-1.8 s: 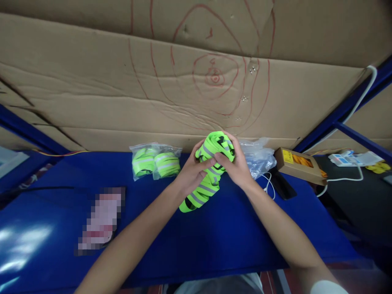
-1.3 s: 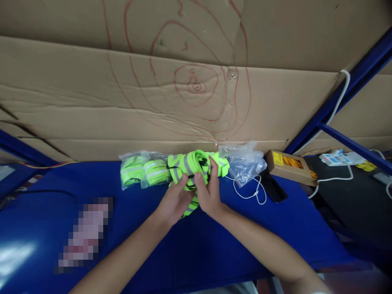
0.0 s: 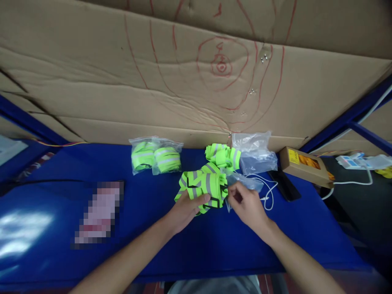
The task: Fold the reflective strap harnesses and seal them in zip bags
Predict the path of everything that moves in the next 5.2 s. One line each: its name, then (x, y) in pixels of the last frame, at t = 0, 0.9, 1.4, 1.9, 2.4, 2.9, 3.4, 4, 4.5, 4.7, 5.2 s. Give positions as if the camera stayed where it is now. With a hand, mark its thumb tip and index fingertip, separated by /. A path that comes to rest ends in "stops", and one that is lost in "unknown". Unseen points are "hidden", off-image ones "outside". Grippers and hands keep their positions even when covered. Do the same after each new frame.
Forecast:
neon reflective harness with black slider: (206, 187) (204, 186) (199, 184) (197, 182) (198, 182) (213, 199) (217, 211) (226, 206) (222, 212) (218, 218) (218, 217)
clear zip bag: (244, 185) (239, 178) (229, 177) (221, 180) (219, 174) (222, 184) (221, 182) (216, 222) (202, 232) (202, 232) (204, 230)
left hand: (210, 194)/(211, 185) (215, 192)/(211, 178) (210, 188)/(206, 177) (206, 184)/(203, 177) (207, 186)/(203, 177) (212, 204)/(207, 189) (213, 210)/(219, 194) (229, 226)/(225, 200) (224, 214)/(226, 208) (225, 215)/(223, 213) (225, 217)/(222, 210)
right hand: (231, 193)/(230, 195) (228, 196)/(223, 194) (221, 197)/(220, 195) (220, 201)/(217, 205) (216, 196)/(216, 199) (227, 202)/(229, 195) (213, 225)/(208, 214) (230, 191)/(232, 192) (225, 204)/(222, 200) (223, 207)/(229, 216) (225, 203)/(219, 199)

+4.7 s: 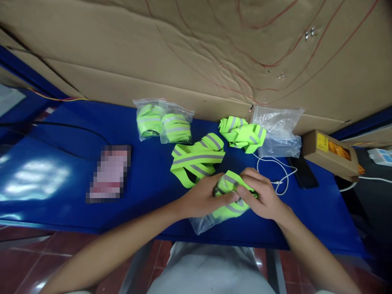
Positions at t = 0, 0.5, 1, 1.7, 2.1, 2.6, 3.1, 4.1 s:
neon reflective harness with black slider: (232, 197) (231, 195) (227, 194) (217, 196) (215, 199) (219, 207) (222, 208) (216, 225)
clear zip bag: (216, 210) (218, 208) (215, 204) (215, 197) (214, 197) (219, 203) (223, 204) (220, 223)
left hand: (240, 195)/(236, 192) (240, 197)/(234, 189) (236, 182)/(233, 175) (228, 167)/(225, 167) (230, 171)/(228, 174) (231, 175)/(232, 182) (237, 187)/(236, 186) (240, 208)/(238, 209)
right hand: (239, 187)/(244, 197) (239, 182)/(234, 178) (242, 186)/(235, 169) (242, 193)/(239, 163) (236, 204)/(227, 191) (246, 191)/(240, 186) (254, 180)/(250, 178) (230, 186)/(231, 190)

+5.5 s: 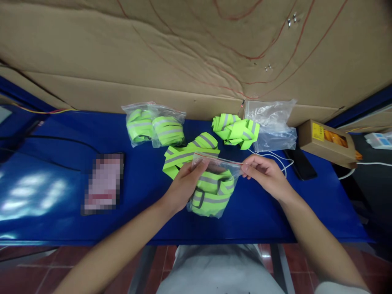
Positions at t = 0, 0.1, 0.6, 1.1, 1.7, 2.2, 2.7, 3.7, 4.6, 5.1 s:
neon reflective harness with black slider: (213, 190) (212, 190) (215, 195) (216, 197) (217, 205) (218, 209) (217, 207) (219, 214) (221, 217) (221, 217)
clear zip bag: (214, 186) (213, 186) (215, 191) (217, 192) (218, 199) (218, 202) (217, 201) (220, 207) (222, 213) (222, 213)
left hand: (212, 157)/(220, 163) (211, 158)/(220, 163) (219, 162)/(226, 166) (219, 163)/(228, 167) (226, 173)/(231, 172) (232, 190)/(232, 177) (229, 184)/(228, 172) (232, 194)/(232, 177) (224, 175)/(222, 177) (224, 178)/(222, 181)
right hand: (241, 167)/(242, 172) (240, 168)/(242, 172) (239, 171)/(242, 175) (239, 173)/(243, 176) (237, 179)/(238, 180) (234, 180)/(237, 184) (233, 177)/(234, 179) (230, 182)/(230, 183) (229, 184)/(229, 185) (227, 186)/(229, 187)

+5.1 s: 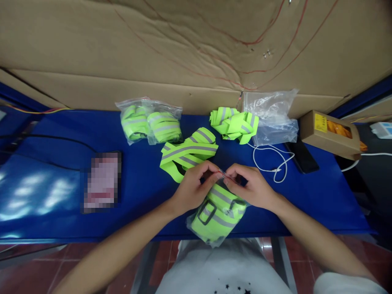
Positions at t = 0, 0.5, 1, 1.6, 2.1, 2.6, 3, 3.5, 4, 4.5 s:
neon reflective harness with black slider: (219, 214) (217, 216) (229, 177) (170, 114) (202, 120) (197, 118) (183, 126) stops
neon reflective harness with black buckle: (187, 152) (187, 152) (187, 152) (187, 152) (187, 152) (187, 152) (187, 152) (214, 191) (231, 216) (228, 208)
clear zip bag: (219, 211) (217, 214) (229, 174) (170, 108) (202, 118) (198, 114) (183, 123) stops
left hand: (222, 174)/(221, 177) (224, 175)/(221, 177) (227, 194)/(221, 154) (177, 116)/(150, 86) (198, 154)/(199, 134) (193, 125)/(187, 116) (190, 142)/(190, 129) (222, 219)/(230, 201) (210, 199)/(211, 175) (220, 156)/(223, 153)
right hand: (225, 182)/(228, 183) (225, 180)/(224, 180) (249, 166)/(243, 166) (245, 155)/(235, 157) (219, 178)/(216, 181) (219, 186)/(213, 189) (218, 188)/(213, 190) (228, 172)/(222, 166) (218, 185)/(215, 170) (223, 185)/(223, 152)

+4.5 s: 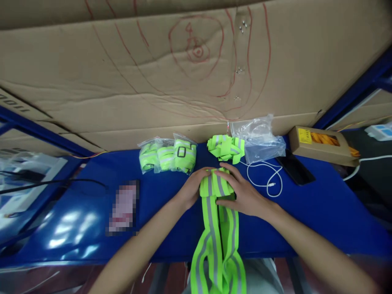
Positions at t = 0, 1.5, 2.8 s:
neon reflective harness with black buckle: (217, 220) (209, 213) (208, 220)
left hand: (212, 176)/(217, 173) (210, 172)/(213, 172) (216, 187)/(216, 178)
right hand: (218, 202)/(213, 173) (233, 171)/(233, 160) (222, 191)/(215, 173)

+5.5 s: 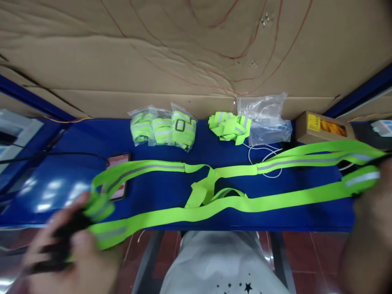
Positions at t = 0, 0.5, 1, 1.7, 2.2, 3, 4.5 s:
neon reflective harness with black buckle: hidden (221, 177) (218, 177) (226, 173) (229, 184) (222, 191) (211, 181)

